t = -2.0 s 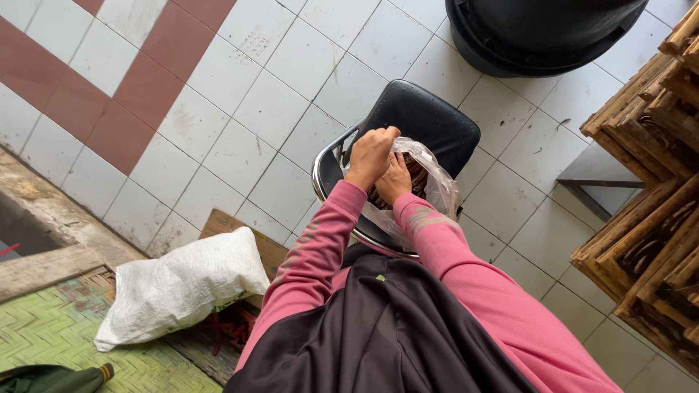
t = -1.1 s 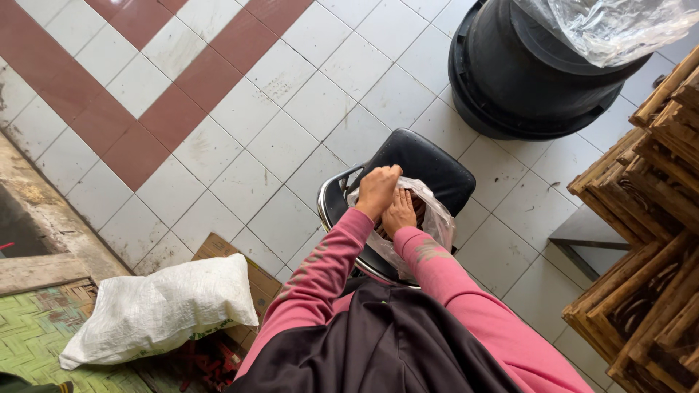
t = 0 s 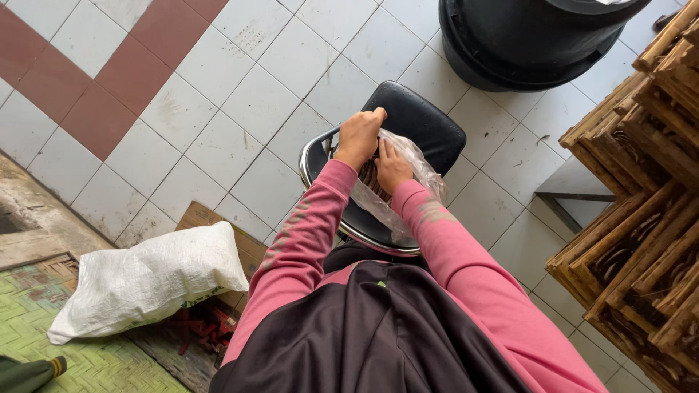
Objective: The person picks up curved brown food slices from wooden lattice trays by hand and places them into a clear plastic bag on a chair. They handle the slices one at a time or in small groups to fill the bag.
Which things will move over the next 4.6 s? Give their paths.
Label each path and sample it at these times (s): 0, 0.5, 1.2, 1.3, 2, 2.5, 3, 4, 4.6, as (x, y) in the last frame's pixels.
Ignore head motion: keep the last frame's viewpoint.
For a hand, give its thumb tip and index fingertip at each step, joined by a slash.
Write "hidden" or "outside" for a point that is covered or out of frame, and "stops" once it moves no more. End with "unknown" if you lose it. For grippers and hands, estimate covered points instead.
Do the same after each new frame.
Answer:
clear plastic bag of brown slices: (393, 183) (395, 180) (400, 139) (398, 121) hidden hidden hidden (348, 228) (348, 228)
bunch of curved brown slices: hidden hidden hidden hidden outside outside outside hidden (343, 335)
left hand: (374, 126)/(382, 115) (373, 123)/(384, 112) (425, 112)/(431, 72) (446, 116)/(458, 80) outside outside outside outside (339, 308)/(332, 328)
right hand: (376, 160)/(382, 138) (372, 172)/(364, 153) (428, 167)/(411, 146) (469, 185)/(460, 171) (630, 301)/(636, 290) outside outside (490, 315)/(496, 317) (295, 273)/(291, 286)

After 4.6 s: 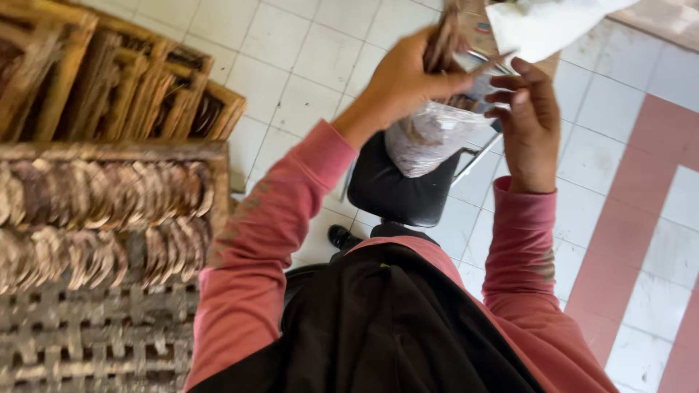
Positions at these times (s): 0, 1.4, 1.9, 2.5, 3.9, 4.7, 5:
clear plastic bag of brown slices: (428, 133) (431, 101) (429, 102) (460, 67) (430, 102) (448, 90) (431, 100)
bunch of curved brown slices: (443, 44) (427, 42) (424, 37) (457, 37) (436, 25) stops
left hand: (467, 80)/(463, 49) (419, 89)/(401, 73) (422, 82)/(403, 72) (449, 67)/(434, 54) (422, 65)/(411, 54) stops
right hand: (518, 96)/(518, 79) (413, 95)/(417, 96) (403, 101)/(404, 99) (455, 61)/(449, 57) (408, 94)/(408, 93) (452, 76)/(449, 75) (416, 91)/(418, 89)

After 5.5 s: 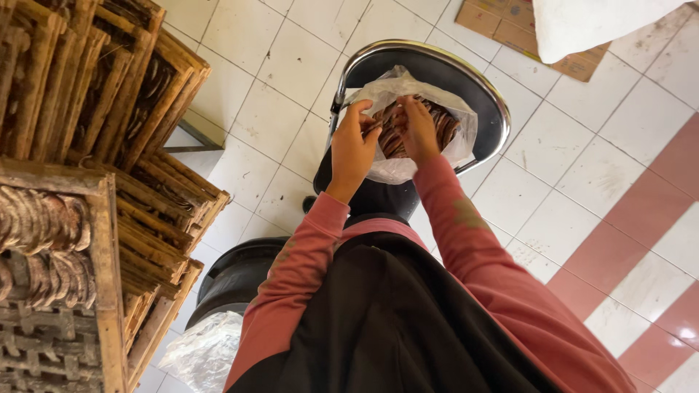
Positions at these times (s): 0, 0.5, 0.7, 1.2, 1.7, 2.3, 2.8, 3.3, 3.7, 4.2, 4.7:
clear plastic bag of brown slices: (413, 126) (413, 132) (413, 127) (434, 133) (398, 210) stops
bunch of curved brown slices: hidden hidden hidden hidden outside outside outside outside outside (254, 174) (371, 136)
few curved brown slices: hidden hidden hidden hidden (19, 257) (19, 257) (19, 257) outside (2, 226) (464, 142) hidden
left hand: (380, 127)/(370, 103) (381, 127)/(367, 102) (378, 116)/(364, 87) (347, 165)/(321, 139) outside (0, 266)/outside outside outside outside (269, 178)/(260, 159) (394, 140)/(376, 135)
right hand: (408, 99)/(397, 101) (425, 123)/(422, 123) (418, 117)/(417, 114) (374, 125)/(374, 127) (352, 161)/(364, 158) (22, 376)/(25, 365) outside outside outside (455, 164)/(459, 151) (423, 91)/(429, 90)

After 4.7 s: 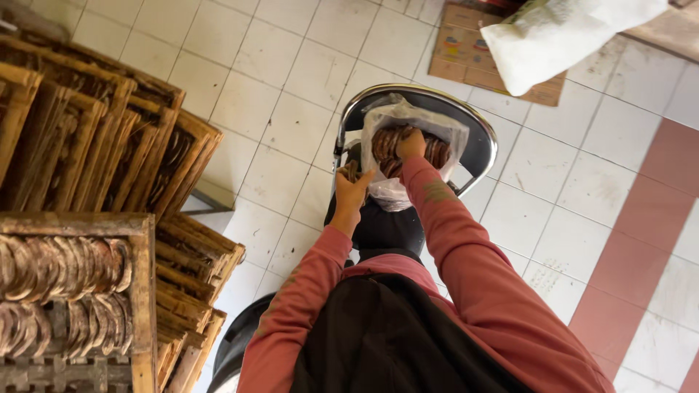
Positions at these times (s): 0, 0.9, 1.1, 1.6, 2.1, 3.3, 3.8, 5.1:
bunch of curved brown slices: (351, 170) (388, 155) (370, 155) (354, 151) (358, 154) (352, 140) (370, 146) hidden
left hand: (371, 171)/(355, 170) (396, 165)/(381, 146) (383, 160)/(370, 143) (358, 157)/(349, 144) (366, 160)/(358, 147) (349, 153)/(356, 148) (370, 160)/(369, 147) (407, 164)/(406, 162)
right hand: (396, 130)/(402, 129) (395, 161)/(392, 150) (405, 165)/(403, 154) (409, 152)/(412, 152) (392, 151)/(401, 146) (409, 152)/(413, 152) (398, 144)/(404, 143) (411, 161)/(414, 159)

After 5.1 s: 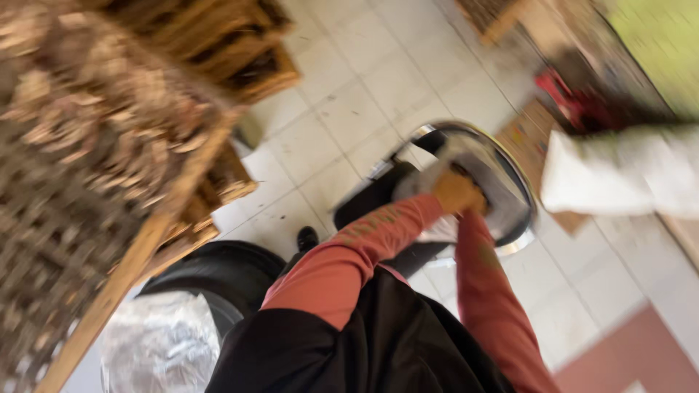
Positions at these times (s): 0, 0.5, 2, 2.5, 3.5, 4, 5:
clear plastic bag of brown slices: (470, 194) (448, 224) (448, 224) (448, 224) (448, 224) (507, 171) (517, 182)
bunch of curved brown slices: hidden (81, 83) outside (338, 72) (481, 174) (477, 176) (457, 180)
few curved brown slices: hidden (161, 129) (89, 92) (349, 105) hidden hidden hidden
left hand: (472, 203)/(470, 201) (115, 84)/(108, 55) outside (335, 57)/(353, 66) (482, 183)/(480, 164) (478, 187)/(475, 171) (467, 182)/(457, 180)
right hand: (466, 204)/(469, 205) (401, 157)/(402, 154) (70, 78)/(52, 74) (354, 103)/(356, 85) (458, 193)/(460, 197) (460, 191)/(471, 187) (467, 197)/(466, 190)

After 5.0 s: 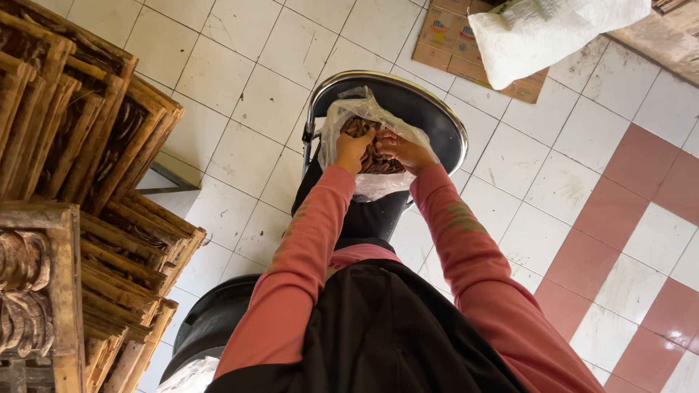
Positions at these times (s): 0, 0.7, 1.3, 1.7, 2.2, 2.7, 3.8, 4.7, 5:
right hand: (380, 146)/(378, 136) (387, 135)/(388, 124) (382, 134)/(381, 127) (388, 130)/(392, 127) (395, 133)/(399, 125) (395, 138)/(397, 129) (397, 133)/(401, 125) (381, 131)/(382, 129) (379, 138)/(375, 123)

